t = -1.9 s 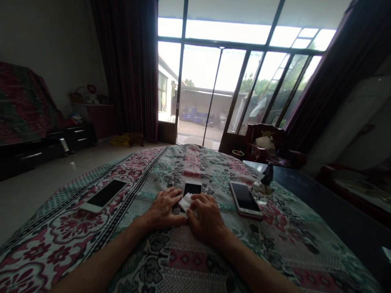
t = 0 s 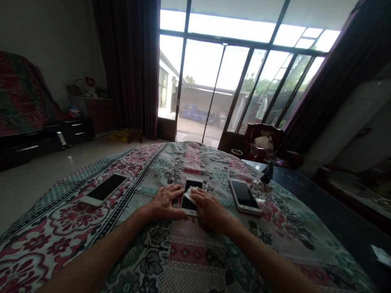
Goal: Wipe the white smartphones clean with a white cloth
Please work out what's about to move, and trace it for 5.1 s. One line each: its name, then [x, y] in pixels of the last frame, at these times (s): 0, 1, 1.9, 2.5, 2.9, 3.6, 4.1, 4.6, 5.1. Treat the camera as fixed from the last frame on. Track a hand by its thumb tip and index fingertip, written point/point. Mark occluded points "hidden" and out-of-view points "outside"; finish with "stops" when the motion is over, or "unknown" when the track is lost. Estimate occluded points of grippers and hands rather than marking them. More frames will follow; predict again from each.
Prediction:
white cloth: [189, 195] [191, 198] [182, 198] [191, 201] [188, 201] [188, 203] [194, 193] [193, 180] [189, 192]
right hand: [197, 204]/[187, 197] [199, 208]/[188, 202] [192, 210]/[181, 200] [198, 207]/[188, 209] [195, 210]/[186, 208] [194, 212]/[190, 212] [198, 197]/[192, 198] [196, 183]/[191, 182] [194, 203]/[186, 194]

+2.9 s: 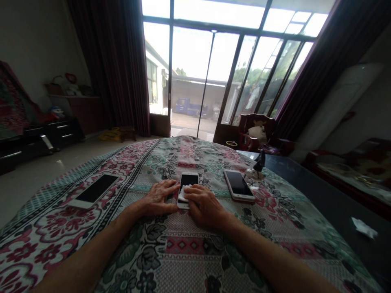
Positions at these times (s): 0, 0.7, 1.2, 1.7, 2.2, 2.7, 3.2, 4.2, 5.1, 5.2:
white cloth: [183, 195] [183, 197] [188, 187] [187, 174] [184, 186] [181, 183] [179, 179] [179, 199] [177, 204] [179, 203]
left hand: [178, 208]/[180, 186] [181, 206]/[180, 186] [180, 207]/[181, 186] [181, 207]/[181, 186] [181, 208]/[180, 185] [181, 209]/[180, 187] [181, 208]/[179, 184] [181, 211]/[181, 187] [178, 193]/[181, 187] [176, 191]/[182, 187]
right hand: [190, 203]/[181, 201] [189, 205]/[185, 205] [192, 190]/[187, 192] [191, 177]/[186, 176] [189, 197]/[181, 188] [186, 186]/[178, 184] [186, 183]/[176, 180] [187, 207]/[177, 205] [184, 208]/[176, 214] [184, 207]/[181, 214]

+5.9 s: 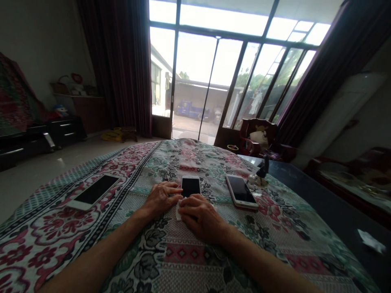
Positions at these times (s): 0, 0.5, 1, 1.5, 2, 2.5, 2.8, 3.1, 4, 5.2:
white cloth: [178, 212] [192, 199] [185, 178] [181, 204] [183, 200] [183, 199] [185, 178] [183, 183] [183, 219] [188, 209]
left hand: [180, 196]/[183, 191] [181, 197]/[183, 191] [179, 194]/[185, 192] [174, 193]/[184, 191] [173, 193]/[184, 192] [173, 193]/[184, 191] [175, 192]/[184, 189] [175, 193]/[184, 191] [171, 198]/[183, 192] [171, 198]/[183, 193]
right hand: [183, 216]/[177, 218] [195, 201]/[190, 205] [187, 179]/[184, 182] [191, 212]/[177, 211] [194, 205]/[181, 204] [195, 209]/[181, 205] [193, 183]/[184, 182] [192, 189]/[181, 187] [197, 225]/[182, 225] [197, 225]/[184, 222]

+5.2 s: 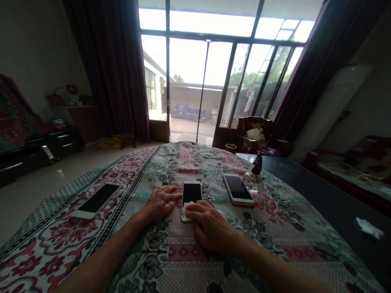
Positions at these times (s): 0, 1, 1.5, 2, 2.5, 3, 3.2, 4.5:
white cloth: [188, 210] [185, 187] [188, 213] [184, 217] [181, 221] [183, 232] [204, 241] [204, 241]
right hand: [196, 224]/[184, 223] [193, 192]/[183, 190] [196, 229]/[184, 220] [196, 234]/[180, 224] [188, 241]/[177, 227] [196, 233]/[182, 218] [208, 208]/[201, 199] [198, 215]/[198, 194]

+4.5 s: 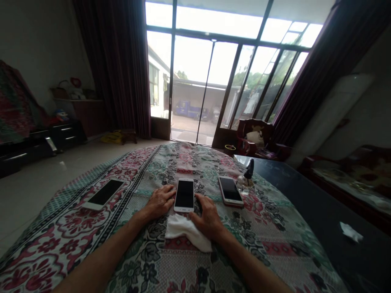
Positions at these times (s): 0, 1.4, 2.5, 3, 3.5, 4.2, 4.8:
white smartphone with rounded corners: [185, 195] [216, 182] [231, 187] stops
white smartphone with square corners: [104, 194] [104, 194] [104, 194] [104, 194] [104, 194] [102, 191] [155, 191]
left hand: [173, 199]/[177, 191] [211, 187]/[215, 183] [227, 190]/[229, 189] [228, 189]/[228, 190] [224, 191]/[225, 191] [118, 194]/[109, 182] [156, 199]/[158, 181]

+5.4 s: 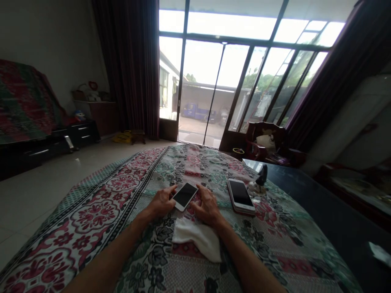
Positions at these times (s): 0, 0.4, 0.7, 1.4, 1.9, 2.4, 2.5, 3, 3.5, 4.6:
white cloth: [197, 236] [197, 236] [197, 236] [183, 230] [196, 194] [188, 189] [188, 185] [188, 203] [186, 187] [188, 189]
left hand: [173, 200]/[179, 186] [175, 206]/[184, 187] [178, 209]/[185, 187] [179, 209]/[185, 197] [183, 211]/[186, 196] [184, 210]/[188, 198] stops
right hand: [194, 202]/[196, 184] [186, 214]/[195, 183] [187, 216]/[196, 183] [190, 236]/[179, 223] [199, 199]/[194, 199] [190, 190]/[187, 192] [191, 186]/[187, 188] [191, 206]/[185, 208] [190, 190]/[186, 191] [195, 196]/[187, 193]

